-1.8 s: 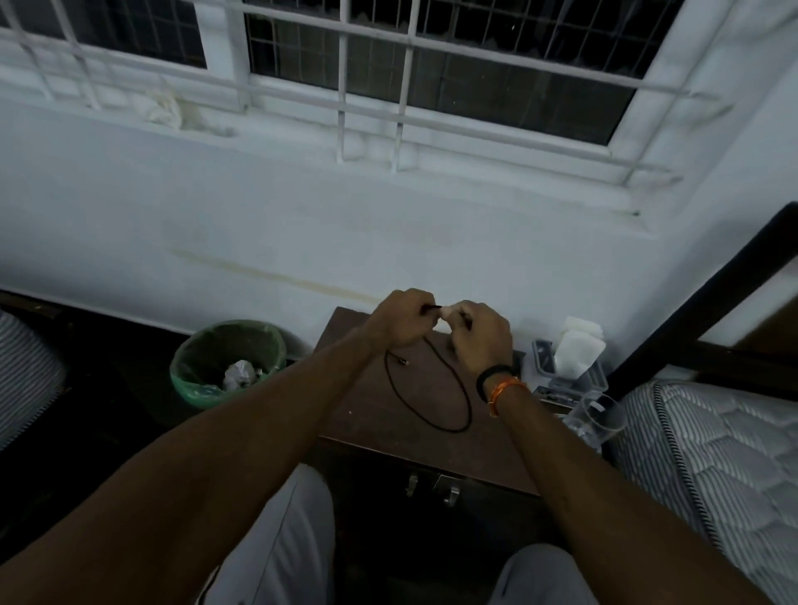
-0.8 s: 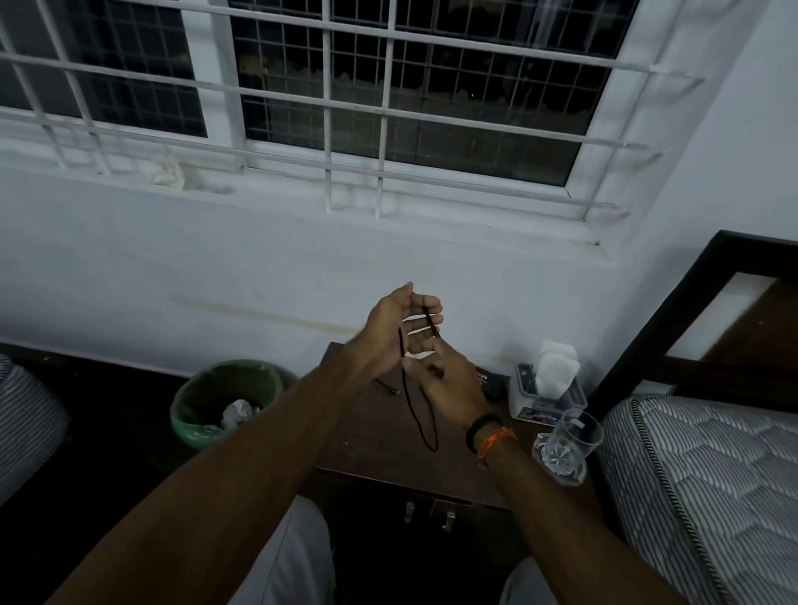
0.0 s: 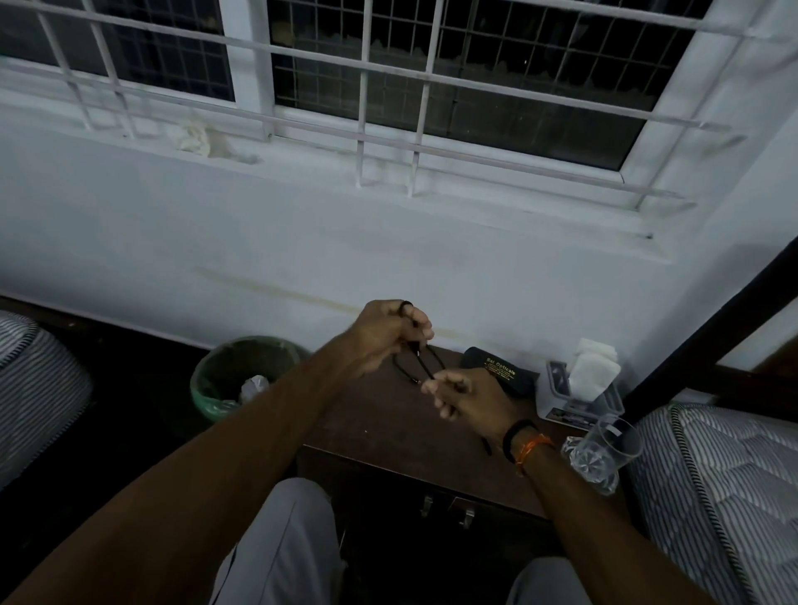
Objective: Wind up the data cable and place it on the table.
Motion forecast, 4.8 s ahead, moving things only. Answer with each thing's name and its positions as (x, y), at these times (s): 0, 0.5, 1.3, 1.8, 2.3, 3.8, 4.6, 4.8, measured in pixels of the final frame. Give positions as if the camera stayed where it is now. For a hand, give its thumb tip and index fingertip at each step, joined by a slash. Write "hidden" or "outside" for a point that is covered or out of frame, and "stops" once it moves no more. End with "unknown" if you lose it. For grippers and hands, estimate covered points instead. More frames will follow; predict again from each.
black data cable: (418, 355) (418, 359) (413, 369) (426, 387) (413, 371) (387, 368) (385, 380) (378, 356)
left hand: (422, 337)/(423, 325) (417, 320)/(428, 326) (409, 349)/(423, 348) (422, 397)/(439, 397) (411, 385)/(426, 374) (380, 342)/(398, 343) (378, 332)/(409, 365) (373, 335)/(394, 342)
right hand: (430, 380)/(424, 391) (428, 397)/(423, 405) (432, 392)/(426, 404) (447, 392)/(449, 400) (425, 368)/(420, 369) (400, 401)/(405, 424) (386, 342)/(387, 362) (381, 384)/(380, 404)

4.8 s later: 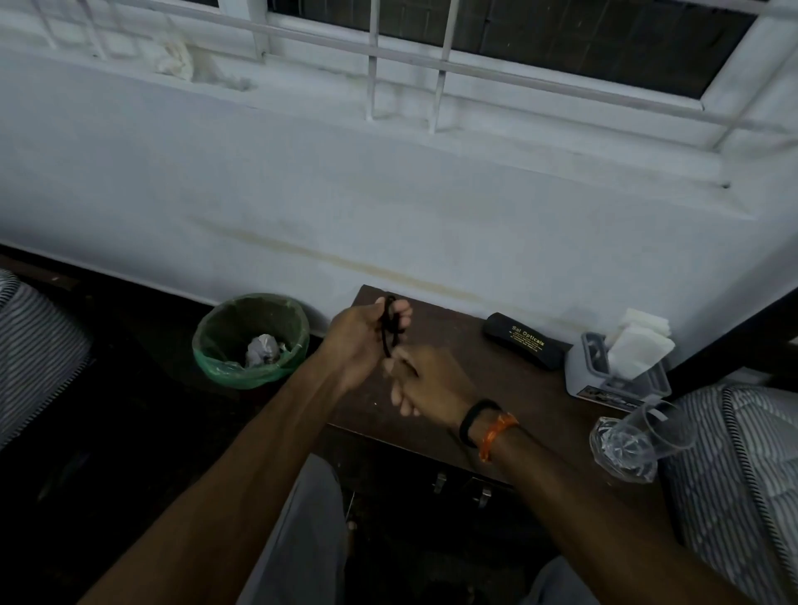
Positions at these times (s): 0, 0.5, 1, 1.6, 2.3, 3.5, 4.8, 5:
black data cable: (389, 327) (394, 344) (396, 358) (389, 334) (400, 338) (418, 368) (413, 375) (410, 375)
left hand: (384, 301)/(408, 310) (388, 315)/(401, 332) (397, 311)/(426, 350) (380, 304)/(392, 326) (396, 299)/(425, 345) (418, 351)/(416, 362) (427, 347)/(434, 361) (421, 357)/(427, 364)
right hand: (392, 361)/(391, 384) (436, 340)/(447, 370) (401, 320)/(397, 344) (432, 348)/(440, 377) (401, 340)/(400, 363) (450, 338)/(433, 332) (408, 388)/(413, 365) (409, 395)/(418, 376)

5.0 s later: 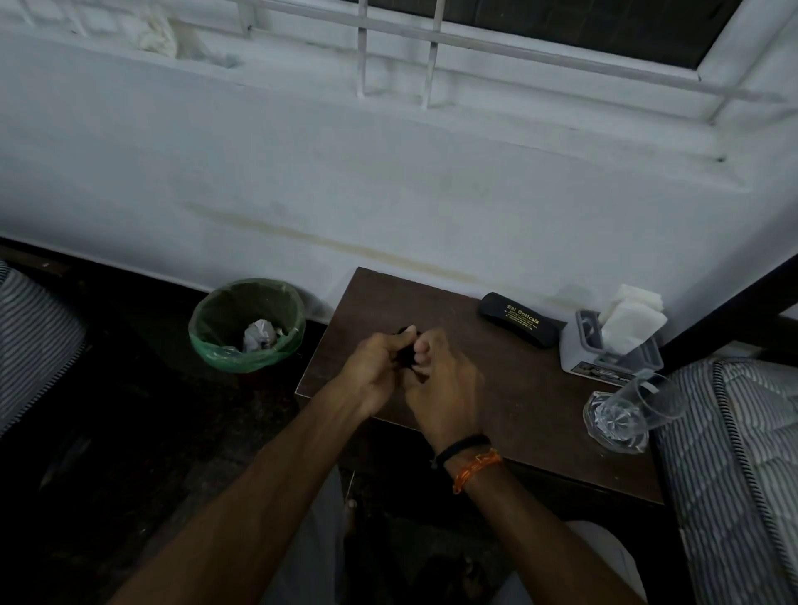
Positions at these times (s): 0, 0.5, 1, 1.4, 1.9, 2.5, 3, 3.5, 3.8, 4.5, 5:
black data cable: (405, 352) (401, 348) (403, 351) (411, 342) (424, 350) (422, 346) (439, 354) (448, 360) (449, 363) (512, 383) (549, 386)
left hand: (416, 334)/(422, 341) (407, 338)/(407, 342) (404, 338)/(401, 342) (416, 338)/(416, 336) (426, 346)/(424, 344) (429, 342)/(426, 342) (442, 354)/(445, 349) (449, 358)/(451, 352) (451, 354)/(448, 359) (513, 371)/(507, 374) (540, 375)/(540, 374)
right hand: (405, 372)/(414, 352) (397, 368)/(415, 361) (408, 365)/(417, 347) (428, 354)/(434, 338) (439, 362)/(450, 337) (438, 354)/(453, 337) (454, 354)/(453, 348) (456, 361)/(459, 349) (462, 366)/(455, 351) (519, 385)/(517, 378) (558, 378)/(562, 380)

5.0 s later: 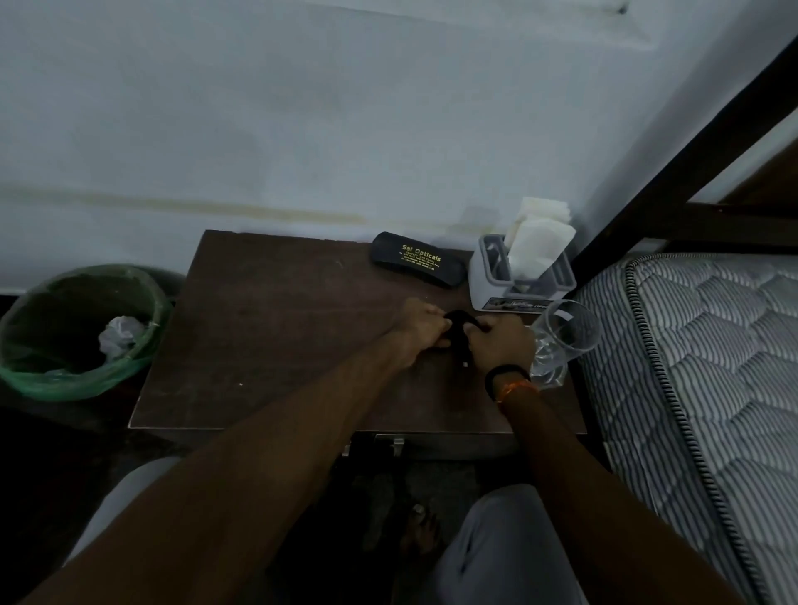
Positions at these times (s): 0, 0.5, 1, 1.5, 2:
black data cable: (460, 333) (447, 320) hidden hidden hidden
black glasses case: (418, 259) (420, 260) (414, 262) (380, 264) (381, 263)
left hand: (448, 323)/(449, 321) (406, 282)/(402, 255) (400, 276)/(407, 237) (364, 286)/(367, 243) (363, 286)/(364, 241)
right hand: (468, 323)/(474, 322) (458, 305)/(475, 297) (431, 278)/(434, 251) (401, 276)/(402, 250) (405, 287)/(406, 253)

